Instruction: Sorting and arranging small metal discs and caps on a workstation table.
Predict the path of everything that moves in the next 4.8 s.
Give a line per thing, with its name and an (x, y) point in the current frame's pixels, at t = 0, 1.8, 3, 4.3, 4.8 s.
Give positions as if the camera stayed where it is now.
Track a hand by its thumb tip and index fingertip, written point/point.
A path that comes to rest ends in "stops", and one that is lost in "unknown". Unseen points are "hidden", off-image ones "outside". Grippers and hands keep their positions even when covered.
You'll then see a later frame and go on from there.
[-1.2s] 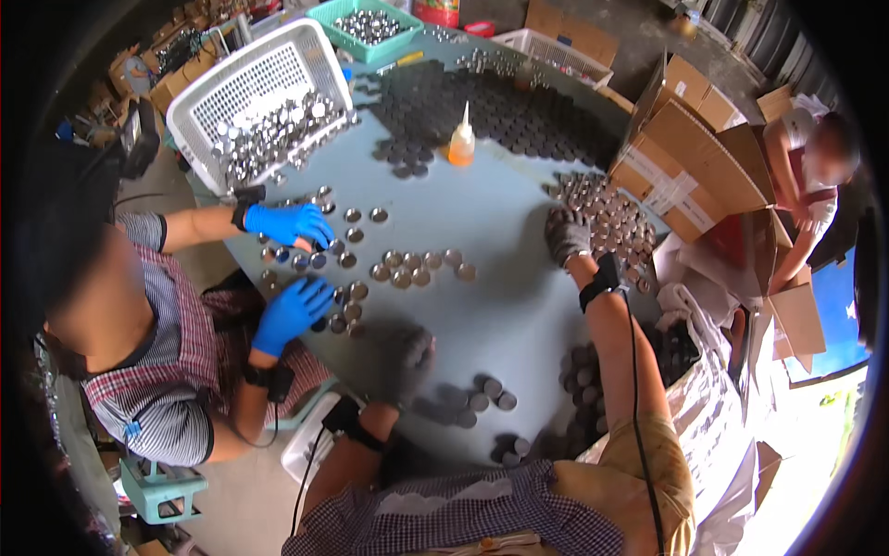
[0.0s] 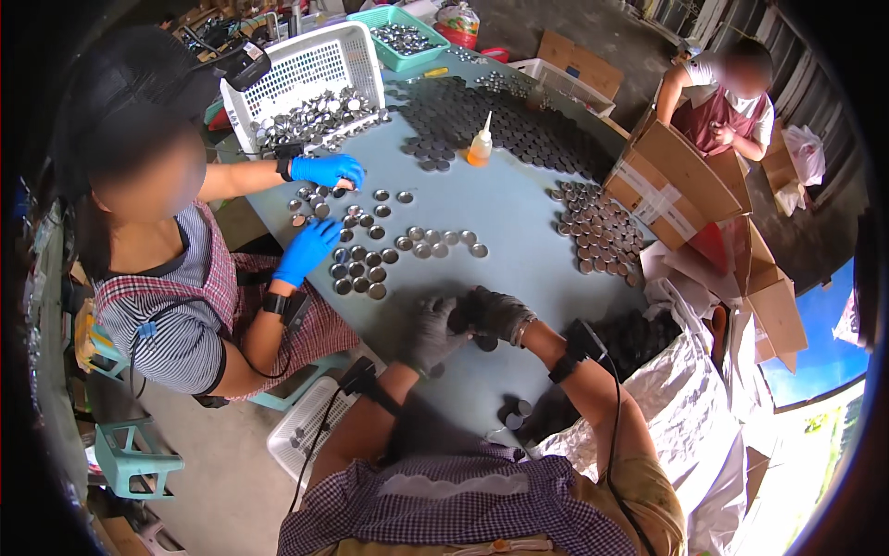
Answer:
silver metal cap: (439, 250) (439, 250) (427, 289) hidden hidden
left hand: (463, 328)/(451, 295) (435, 281)/(431, 271) (432, 293)/(425, 282) (463, 297)/(460, 285) (447, 308)/(444, 298)
right hand: (472, 337)/(470, 296) (482, 269)/(485, 262) (509, 281)/(513, 273) (477, 283)/(479, 279) (482, 279)/(483, 273)

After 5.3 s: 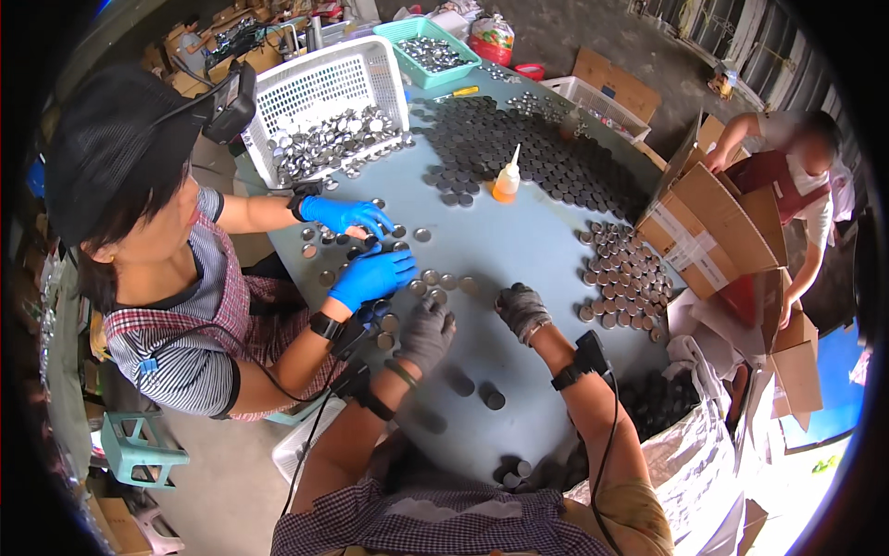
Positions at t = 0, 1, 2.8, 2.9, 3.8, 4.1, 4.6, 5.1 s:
silver metal cap: hidden (446, 321) (446, 321) (446, 321) (455, 356) (450, 381) (423, 389) hidden
left hand: (450, 325)/(447, 313) (443, 369)/(437, 360) (455, 356)/(453, 344) (456, 351)/(453, 338) (454, 357)/(448, 346) (443, 372)/(441, 363) (428, 389)/(426, 372) (406, 392)/(410, 385)
right hand: (499, 304)/(502, 301) (530, 350)/(532, 344) (496, 307)/(497, 302) (498, 310)/(499, 304) (525, 333)/(522, 329) (527, 359)/(529, 350) (473, 380)/(468, 365) (428, 430)/(420, 411)

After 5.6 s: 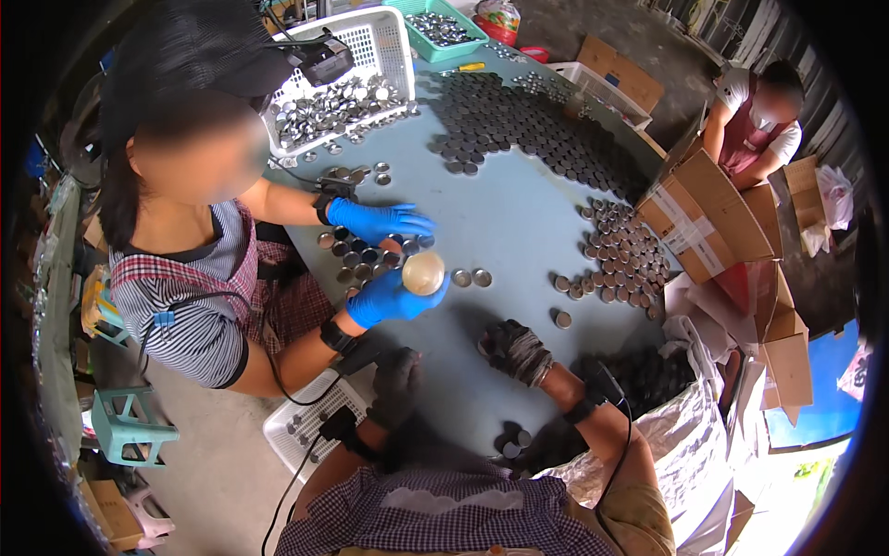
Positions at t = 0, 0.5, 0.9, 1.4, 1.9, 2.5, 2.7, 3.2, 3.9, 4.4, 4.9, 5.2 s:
silver metal cap: (482, 278) (485, 278) (484, 280) (514, 303) (539, 276) hidden hidden hidden hidden hidden hidden hidden
left hand: (413, 363)/(415, 357) (414, 365)/(416, 363) (415, 367)/(419, 361) (417, 362)/(421, 357) (418, 364)/(416, 364) (411, 365)/(414, 362) (416, 362)/(418, 360) (412, 358)/(416, 354) (420, 355)/(422, 349) (435, 352)/(436, 339) (443, 373)/(445, 353) (431, 381)/(424, 365)
right hand: (488, 355)/(487, 340) (483, 282)/(486, 275) (484, 288)/(485, 283) (519, 323)/(519, 302) (530, 307)/(530, 282) (528, 284)/(534, 262) (525, 287)/(532, 266) (520, 282)/(526, 265) (520, 314)/(529, 297) (517, 318)/(525, 301) (536, 329)/(533, 319) (519, 332)/(519, 314)

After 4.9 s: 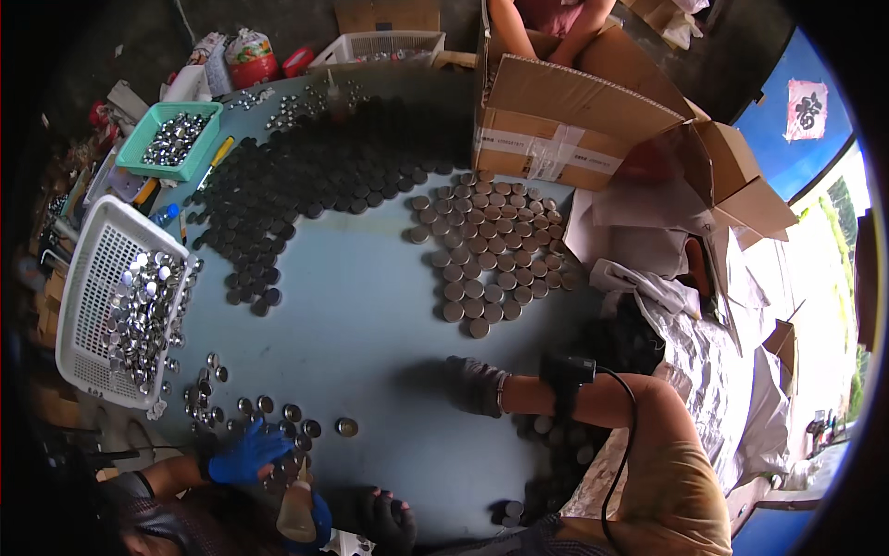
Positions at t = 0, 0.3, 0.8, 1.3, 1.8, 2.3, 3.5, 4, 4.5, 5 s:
bunch of dark discs: (253, 278) (253, 278) (253, 278) (253, 278) (253, 278) (253, 278) (254, 261) (271, 274) (327, 302) (390, 368)
left hand: (405, 506)/(391, 494) (404, 510)/(388, 503) (400, 507)/(384, 495) (408, 509)/(387, 491) (478, 399)/(462, 373) (269, 305)/(249, 300) (248, 258)/(234, 245) (261, 260)/(245, 248) (317, 279)/(303, 263) (381, 326)/(365, 308)
right hand: (454, 390)/(446, 380) (442, 405)/(430, 387) (508, 329)/(503, 330) (500, 322)/(495, 317) (496, 386)/(493, 383) (410, 312)/(404, 291) (257, 221)/(257, 211) (267, 249)/(264, 246) (332, 274)/(325, 262) (391, 330)/(379, 307)

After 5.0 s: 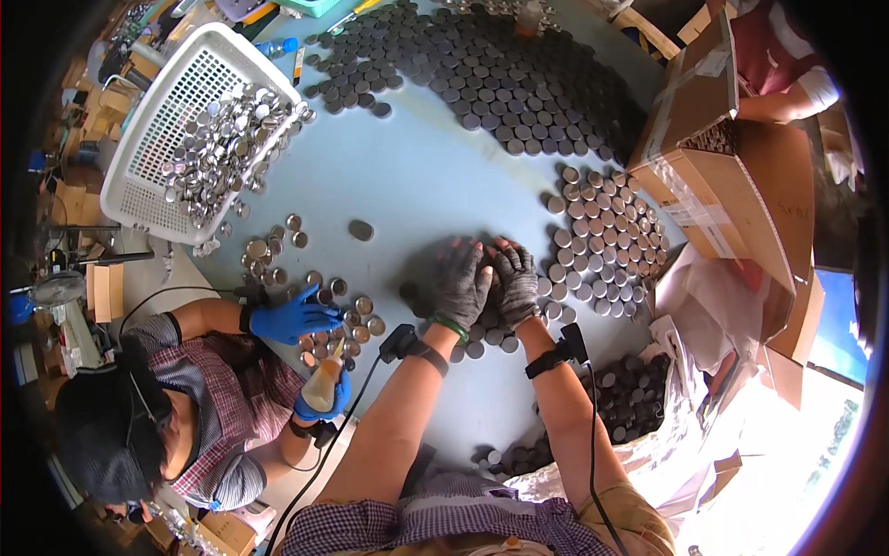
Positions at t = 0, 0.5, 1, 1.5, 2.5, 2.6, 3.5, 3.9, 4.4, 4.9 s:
bunch of dark discs: (479, 313) (482, 352) (487, 388) (473, 399) stops
dark round disc: (361, 229) (361, 229) (361, 229) (361, 229) (361, 229) (361, 229) (351, 251) hidden hidden hidden
left hand: (486, 269)/(481, 245) (495, 327)/(487, 305) (454, 330)/(446, 308) (457, 320)/(447, 294) (465, 302)/(467, 283) (461, 301)/(461, 287) (376, 255)/(368, 243) (438, 370)/(439, 353) (455, 354)/(449, 341) (451, 366)/(447, 350)
right hand: (490, 272)/(492, 248) (489, 334)/(497, 306) (518, 371)/(522, 351) (521, 365)/(519, 357) (515, 399)/(514, 381) (521, 384)/(523, 369) (497, 359)/(489, 345) (498, 349)/(493, 329) (472, 322)/(481, 305) (475, 326)/(473, 308)

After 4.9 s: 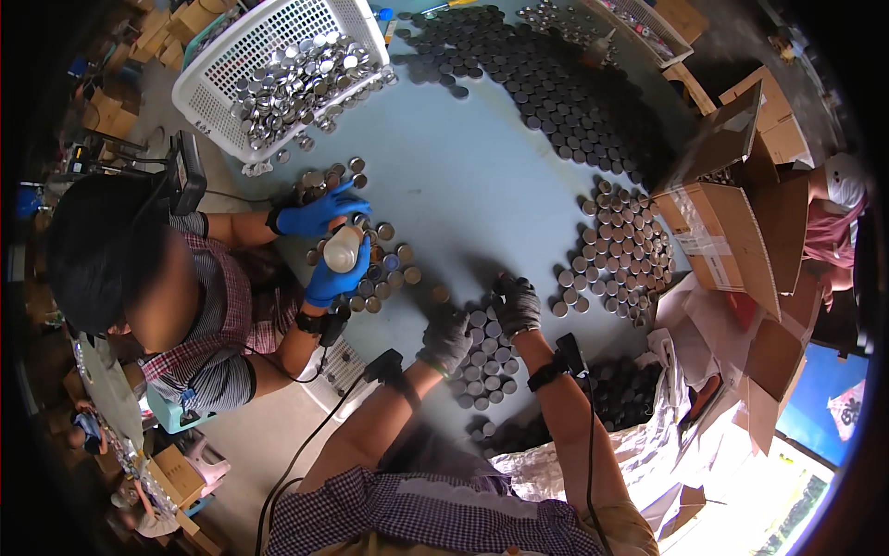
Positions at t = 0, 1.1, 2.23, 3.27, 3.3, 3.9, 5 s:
left hand: (466, 331)/(466, 315) (439, 331)/(437, 322) (419, 282)/(414, 266) (492, 292)/(494, 280) (496, 295)/(496, 283) (456, 303)/(456, 294) (449, 309)/(445, 299)
right hand: (498, 298)/(500, 281) (460, 308)/(462, 295) (471, 300)/(471, 292) (532, 285)/(540, 269) (539, 286)/(547, 271) (470, 298)/(469, 279) (439, 261)/(444, 255)

